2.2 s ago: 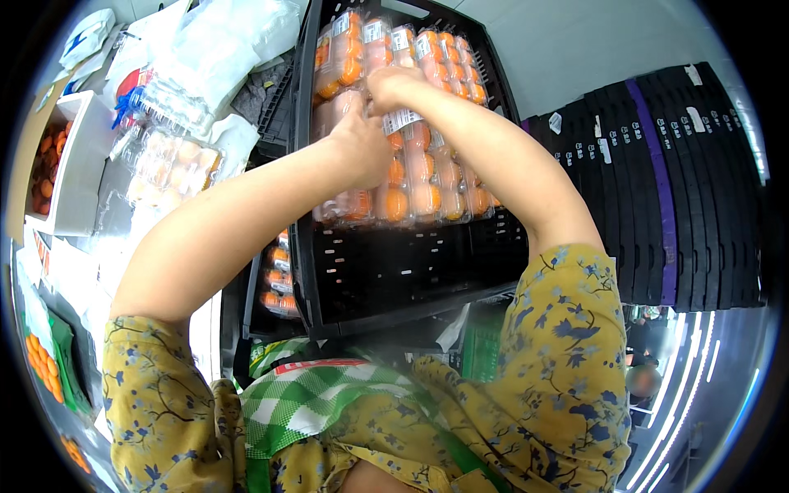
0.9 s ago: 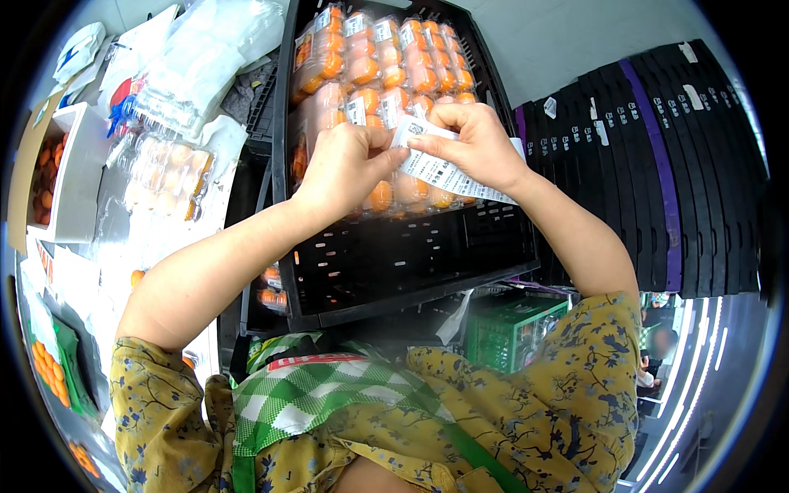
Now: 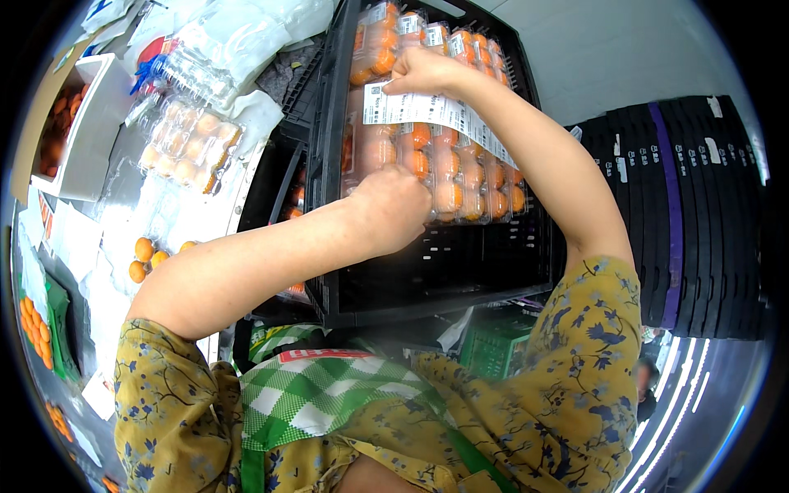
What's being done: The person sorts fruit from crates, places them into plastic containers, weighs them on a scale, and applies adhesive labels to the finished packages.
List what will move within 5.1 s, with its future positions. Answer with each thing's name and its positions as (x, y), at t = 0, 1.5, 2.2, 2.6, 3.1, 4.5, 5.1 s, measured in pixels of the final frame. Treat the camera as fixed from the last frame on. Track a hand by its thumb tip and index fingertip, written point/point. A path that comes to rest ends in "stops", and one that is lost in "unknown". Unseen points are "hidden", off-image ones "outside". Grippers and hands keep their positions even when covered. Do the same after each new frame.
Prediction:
long white label backing strip: (438, 113) (625, 254) (520, 385) (499, 388) hidden (279, 424) (240, 390)
small white printed label: hidden hidden hidden hidden hidden (232, 426) (216, 395)
left hand: (415, 229)/(398, 207) (407, 210)/(418, 156) (441, 395)/(444, 361) (436, 404)/(428, 342) (450, 435)/(511, 403) (235, 413)/(232, 406) (228, 381)/(227, 381)
right hand: (387, 92)/(406, 93) (697, 251)/(696, 243) (555, 400)/(555, 398) (594, 429)/(576, 429) unknown

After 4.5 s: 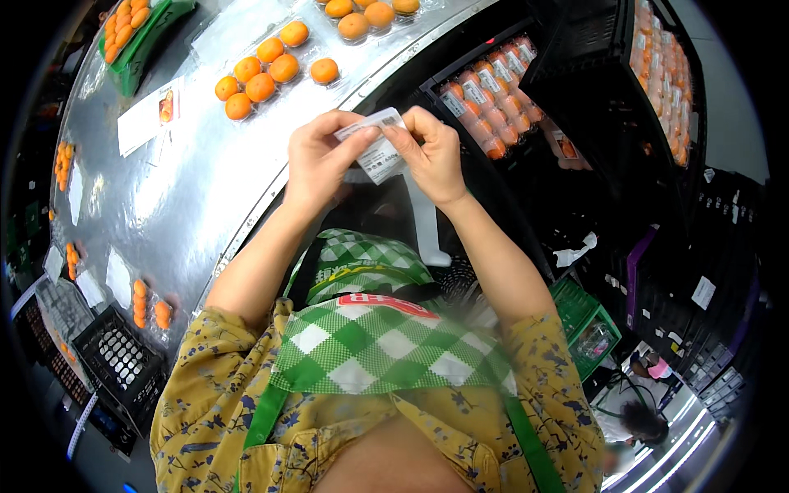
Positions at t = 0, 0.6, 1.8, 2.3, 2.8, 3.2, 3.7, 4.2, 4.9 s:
long white label backing strip: (413, 191) (369, 143) hidden hidden hidden hidden hidden hidden hidden
small white printed label: (374, 128) (354, 116) (379, 94) hidden hidden hidden hidden (359, 100) (359, 100)
black crate of packaged persimmons: (623, 86) (623, 86) (623, 86) (623, 86) (650, 103) (637, 55) (643, 45) stops
left hand: (370, 137)/(367, 131) (363, 125)/(357, 128) (353, 131)/(351, 128) outside (627, 31)/(605, 18) (675, 113)/(645, 89) (416, 109)/(408, 98) (254, 212)/(260, 206) (263, 145)/(258, 144)
right hand: (383, 131)/(400, 141) (368, 115)/(366, 118) (400, 89)/(420, 87) (649, 181)/(633, 167) (675, 210)/(668, 201) (694, 197)/(690, 200) (713, 162)/(713, 168) (448, 52)/(444, 35) (342, 92)/(328, 59)

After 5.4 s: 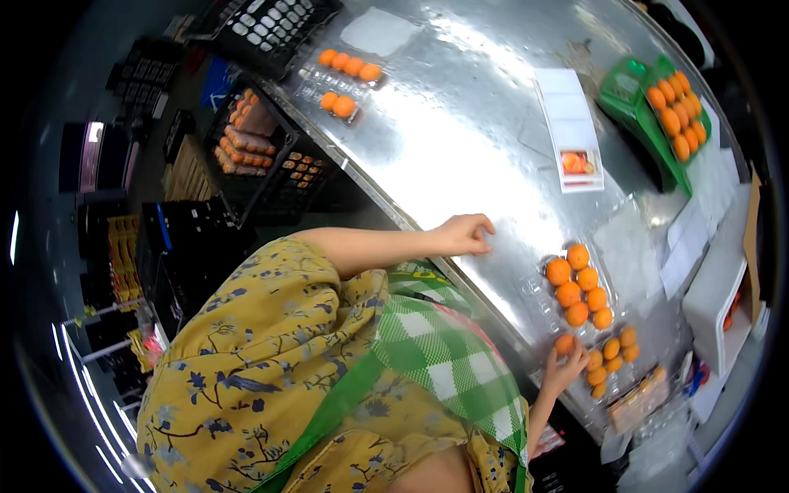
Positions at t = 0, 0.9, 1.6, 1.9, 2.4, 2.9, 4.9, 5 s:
clear plastic tray of persimmons: (250, 113) (250, 113) (254, 110) (254, 104) (206, 102) (425, 135) (468, 165) (470, 170)
left hand: (487, 250)/(488, 235) (305, 79)/(307, 71) (258, 121)/(252, 106) (251, 117)/(247, 106) (179, 121)/(176, 105) (388, 123)/(395, 115) (422, 170)/(425, 177) (421, 172)/(425, 177)
right hand: (557, 352)/(578, 338) (404, 138)/(410, 128) (411, 105)/(414, 99) (415, 116)/(420, 110) (369, 137)/(374, 136) (486, 173)/(483, 160) (448, 184)/(483, 148) (437, 194)/(471, 155)

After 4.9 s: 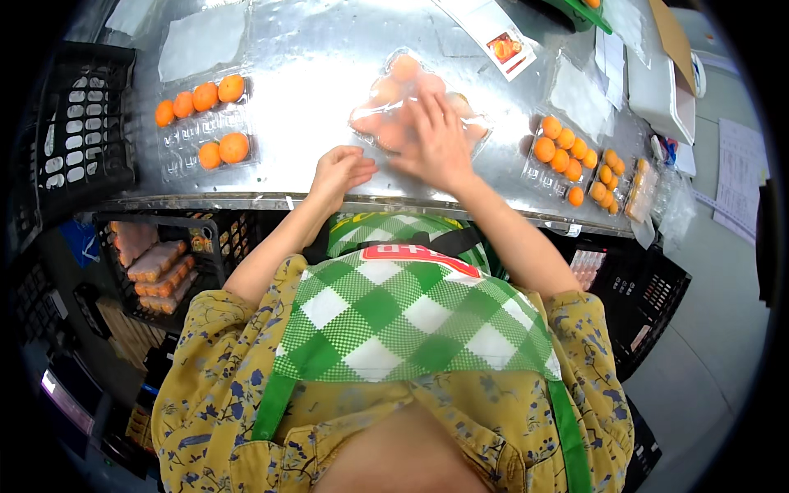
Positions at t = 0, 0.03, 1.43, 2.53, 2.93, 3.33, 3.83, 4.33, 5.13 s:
clear plastic tray of persimmons: (415, 117) (416, 118) (426, 115) (434, 118) (436, 120) (431, 112) (424, 115) (407, 128) (416, 121)
clear plastic cover: (415, 113) (416, 115) (431, 111) (439, 114) (445, 111) (439, 99) (430, 101) hidden hidden
thin white foam sheet: (415, 117) (416, 118) (432, 114) (432, 114) (432, 114) (432, 114) (432, 114) (432, 114) (441, 60)
left hand: (361, 150)/(366, 153) (362, 153)/(367, 154) (388, 149)/(385, 138) (395, 135)/(393, 135) (391, 136)/(396, 129) (391, 145)/(387, 143) (355, 122)/(353, 119) (341, 158)/(336, 160) (423, 22)/(422, 3)
right hand: (402, 146)/(416, 90) (399, 162)/(411, 105) (395, 153)/(402, 106) (393, 136)/(397, 95) (405, 134)/(397, 90) (409, 129)/(399, 95) (413, 119)/(403, 94) outside (542, 75)/(547, 66)

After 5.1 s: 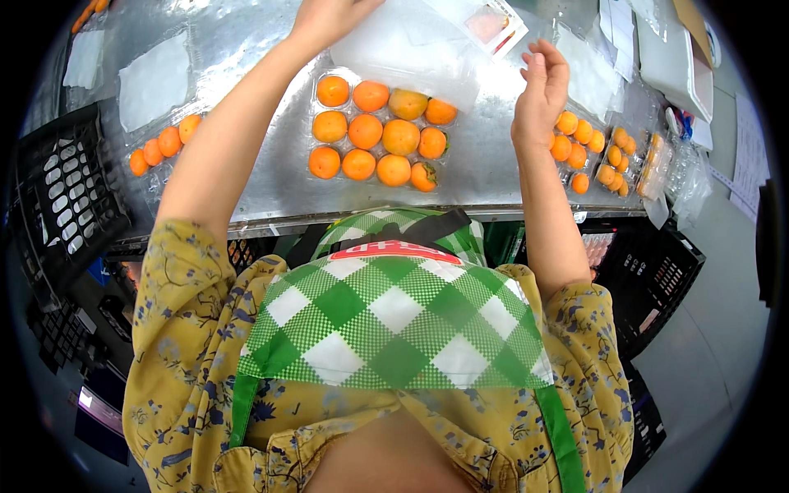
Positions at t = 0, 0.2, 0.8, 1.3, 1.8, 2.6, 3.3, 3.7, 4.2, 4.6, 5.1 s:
thin white foam sheet: (407, 52) (408, 33) (449, 34) stops
greenish-yellow persimmon: (408, 102) (408, 102) (407, 101) (408, 101) (488, 112) (530, 175) (626, 168) (628, 170) stops
yellow-orange persimmon: (401, 137) (401, 137) (401, 137) (401, 137) (408, 138) (413, 141) (595, 196) (642, 191) (654, 175) (637, 153) (634, 153)
left hand: (378, 10)/outside outside (368, 129)/(367, 113) (334, 137)/(334, 122) (391, 142)/(417, 128) (397, 148)/(409, 112) (564, 191)/(565, 158) (612, 189)/(616, 161) (634, 180)/(636, 146) (523, 133)/(512, 96) (473, 137)/(463, 103)
right hand: (530, 58)/(536, 45) (477, 79)/(480, 67) (409, 117)/(418, 90) (407, 111)/(412, 90) (504, 115)/(493, 86) (523, 184)/(537, 161) (617, 168)/(629, 166) (622, 172)/(638, 162) (632, 169)/(645, 158) (618, 149)/(631, 139) (621, 150)/(629, 139)

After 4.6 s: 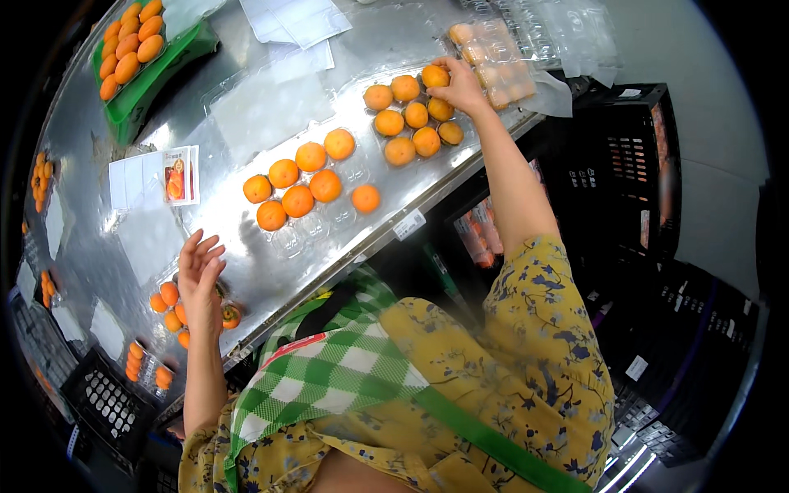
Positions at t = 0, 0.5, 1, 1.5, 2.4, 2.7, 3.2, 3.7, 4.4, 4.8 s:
yellow-orange persimmon: (435, 76) (432, 80) (431, 77) (434, 79) (262, 192) stops
small orange persimmon: (158, 302) (158, 302) (158, 302) (158, 302) (158, 302) (160, 298) (163, 298) (162, 300) (157, 349) (154, 347)
deep orange persimmon: (169, 292) (169, 292) (169, 292) (169, 292) (169, 292) (169, 292) (173, 289) (174, 287) (159, 307) (154, 327)
left hand: (216, 259)/(202, 232) (202, 289)/(190, 266) (192, 317)/(179, 297) (179, 333)/(169, 315) (170, 307)/(153, 293) (173, 296)/(158, 282) (178, 292)/(163, 283) (176, 295)/(164, 284) (158, 328)/(160, 321) (162, 329)/(154, 306)
right hand: (428, 91)/(435, 64) (434, 88)/(435, 66) (439, 88)/(427, 64) (443, 87)/(431, 64) (237, 252)/(219, 234) (187, 294)/(169, 274) (189, 286)/(171, 270) (186, 287)/(173, 271) (159, 287)/(164, 292) (158, 311)/(174, 301)

